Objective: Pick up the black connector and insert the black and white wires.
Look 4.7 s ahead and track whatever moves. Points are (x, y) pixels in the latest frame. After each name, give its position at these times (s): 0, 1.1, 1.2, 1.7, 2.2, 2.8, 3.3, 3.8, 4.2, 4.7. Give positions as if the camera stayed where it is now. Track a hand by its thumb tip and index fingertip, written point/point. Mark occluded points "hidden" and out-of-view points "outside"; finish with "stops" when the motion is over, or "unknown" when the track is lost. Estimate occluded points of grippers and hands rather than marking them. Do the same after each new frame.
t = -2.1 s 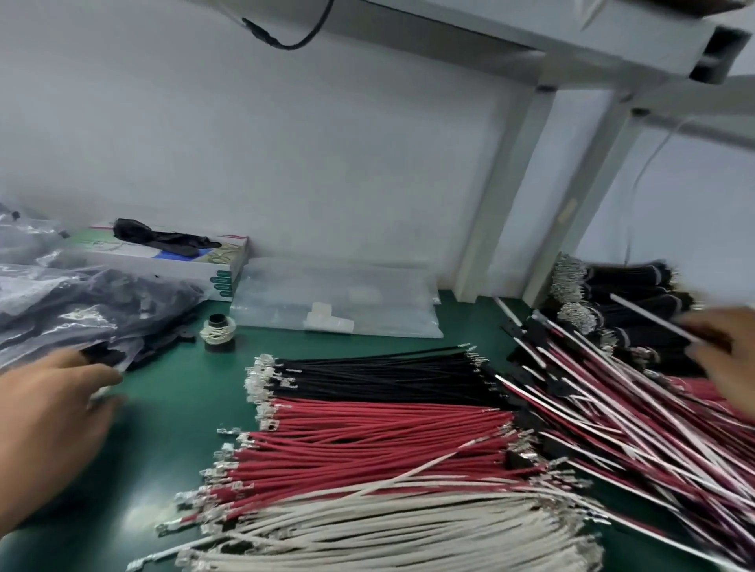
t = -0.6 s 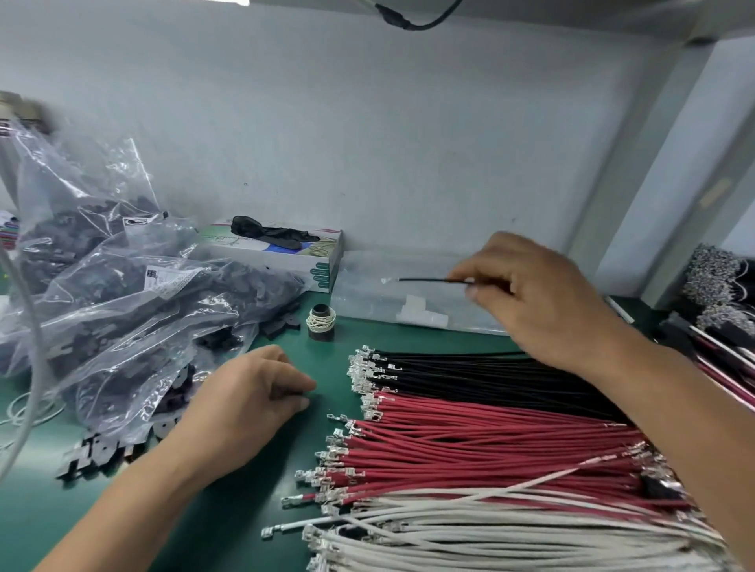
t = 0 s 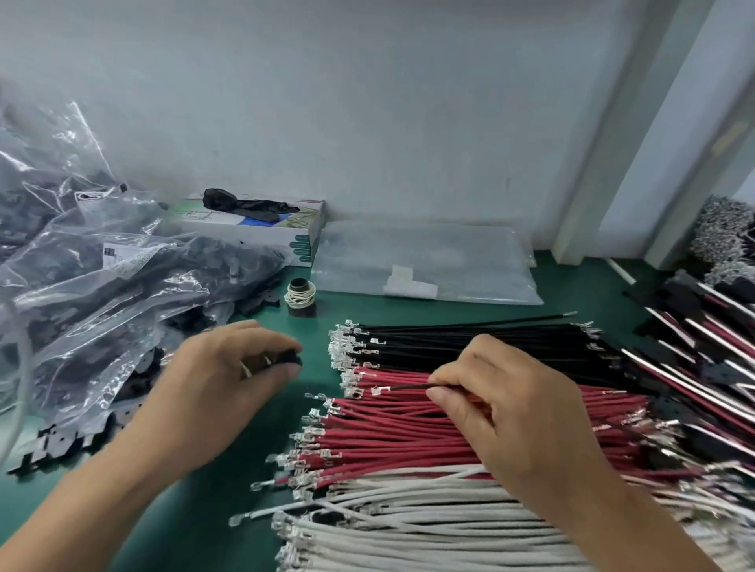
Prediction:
black plastic connector: (281, 359) (350, 384) (349, 385) (359, 390) (332, 366) (336, 361) (351, 375) (358, 374) (352, 392) (343, 369)
black wire with metal terminals: (415, 387) (400, 390) (402, 394) (392, 391) hidden hidden hidden (552, 399) (524, 404) (490, 410)
red wire with metal terminals: hidden hidden hidden hidden (386, 380) (379, 376) (381, 380) (388, 378) (388, 405) (483, 402)
left hand: (294, 370)/(302, 354) (365, 420)/(365, 376) (361, 420)/(362, 376) (372, 418)/(373, 374) (350, 381)/(348, 351) (332, 358)/(338, 352) (347, 371)/(351, 371) (380, 411)/(374, 368) (366, 407)/(374, 385) (355, 385)/(361, 374)
right hand: (437, 387)/(429, 388) (423, 386)/(411, 390) (418, 390)/(407, 395) (402, 385)/(401, 383) (402, 381)/(403, 379) (409, 380)/(387, 370) (405, 379)/(389, 370) (405, 379)/(389, 375) (405, 399)/(403, 407) (350, 524)/(356, 502)

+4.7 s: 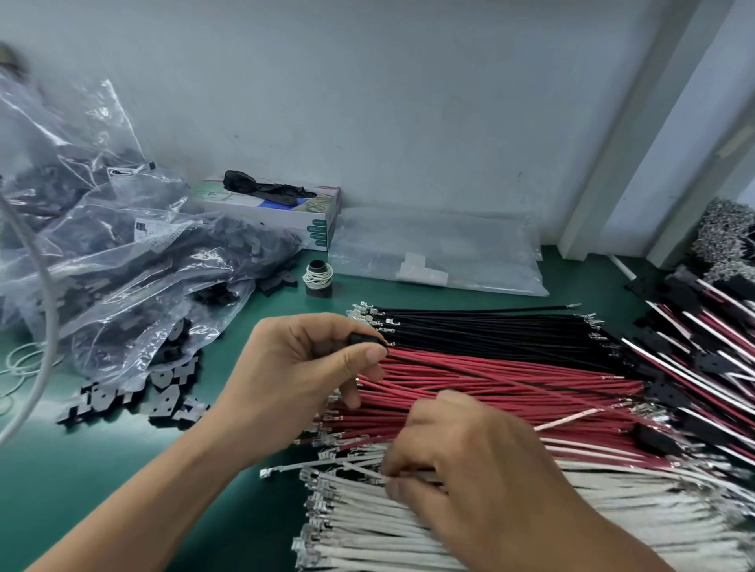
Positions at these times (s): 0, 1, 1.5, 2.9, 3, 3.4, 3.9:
black plastic connector: (367, 340) (362, 339) (361, 355) (301, 294) (362, 234) hidden hidden
black wire with metal terminals: (501, 380) hidden hidden (449, 328) (514, 259) hidden hidden
red wire with metal terminals: (495, 373) hidden hidden (423, 318) (500, 251) hidden hidden
white wire with metal terminals: hidden (422, 351) (407, 361) (462, 326) (531, 253) hidden hidden
left hand: (379, 353)/(382, 345) (367, 359)/(378, 340) (381, 379)/(382, 356) (309, 316)/(318, 290) (303, 301)/(310, 266) unknown
right hand: (371, 476)/(375, 459) (440, 354)/(437, 357) (422, 355)/(423, 366) (475, 336)/(478, 307) (556, 270)/(546, 261) unknown

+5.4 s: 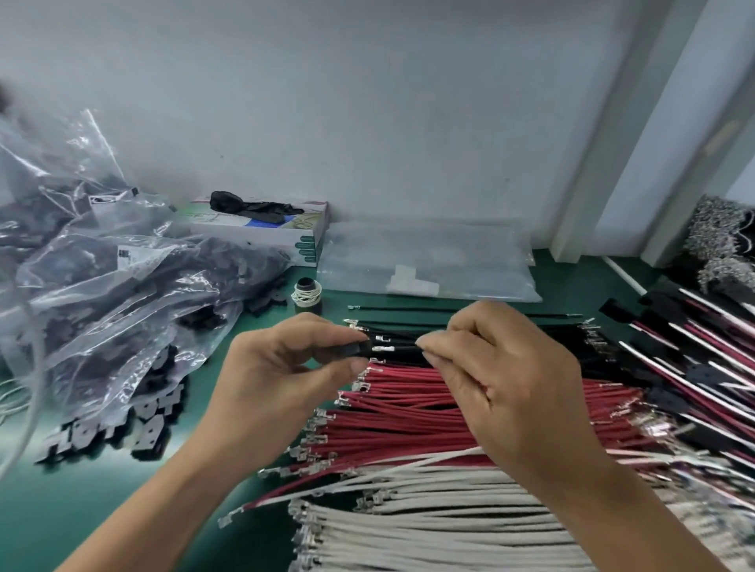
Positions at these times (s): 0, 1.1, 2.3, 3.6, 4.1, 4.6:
black plastic connector: (350, 349) (357, 376) (349, 338) (359, 356) stops
black wire with metal terminals: (410, 349) (544, 400) (485, 299) (525, 326) (526, 331) (520, 333)
left hand: (361, 372)/(364, 342) (376, 390)/(381, 370) (340, 347)/(348, 333) (348, 351)/(366, 351) stops
right hand: (437, 340)/(436, 339) (400, 364)/(403, 370) (413, 358)/(406, 353) (415, 363)/(414, 357) (419, 362)/(417, 357) (423, 357)/(413, 350)

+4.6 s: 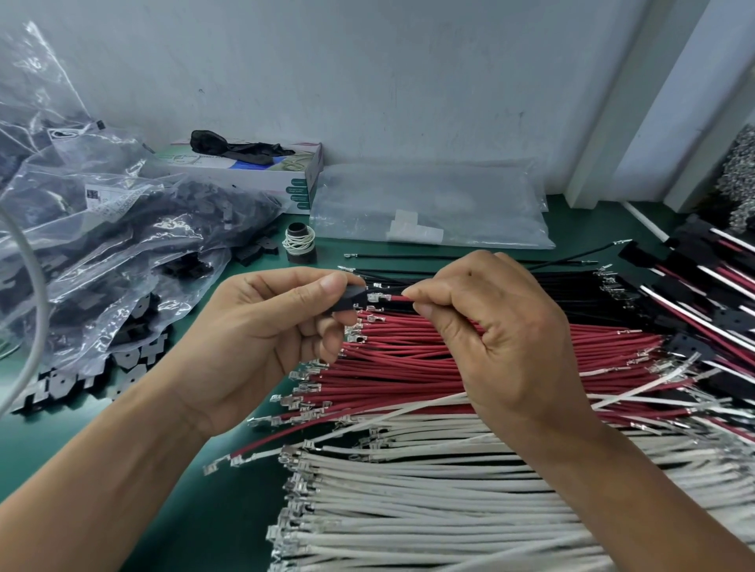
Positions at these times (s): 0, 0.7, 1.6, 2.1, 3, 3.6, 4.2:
black plastic connector: (352, 298) (361, 303) (339, 295) (337, 296) (347, 315) (351, 325) (350, 329)
black wire with metal terminals: (537, 267) hidden hidden hidden hidden hidden (581, 300)
red wire with metal terminals: (401, 298) (389, 304) (473, 318) (466, 317) hidden hidden hidden
white wire with metal terminals: hidden hidden hidden hidden (399, 329) (385, 329) (375, 338)
left hand: (338, 289)/(362, 291) (364, 293)/(381, 295) (360, 308)/(363, 294) (356, 310)/(362, 288) (365, 335)/(375, 307) (375, 345)/(391, 315) (378, 343)/(392, 327)
right hand: (424, 298)/(413, 292) (419, 299)/(408, 299) (355, 453)/(353, 447) (349, 449)/(354, 445) (405, 333)/(400, 327) (393, 321)/(394, 326) (381, 334)/(379, 333)

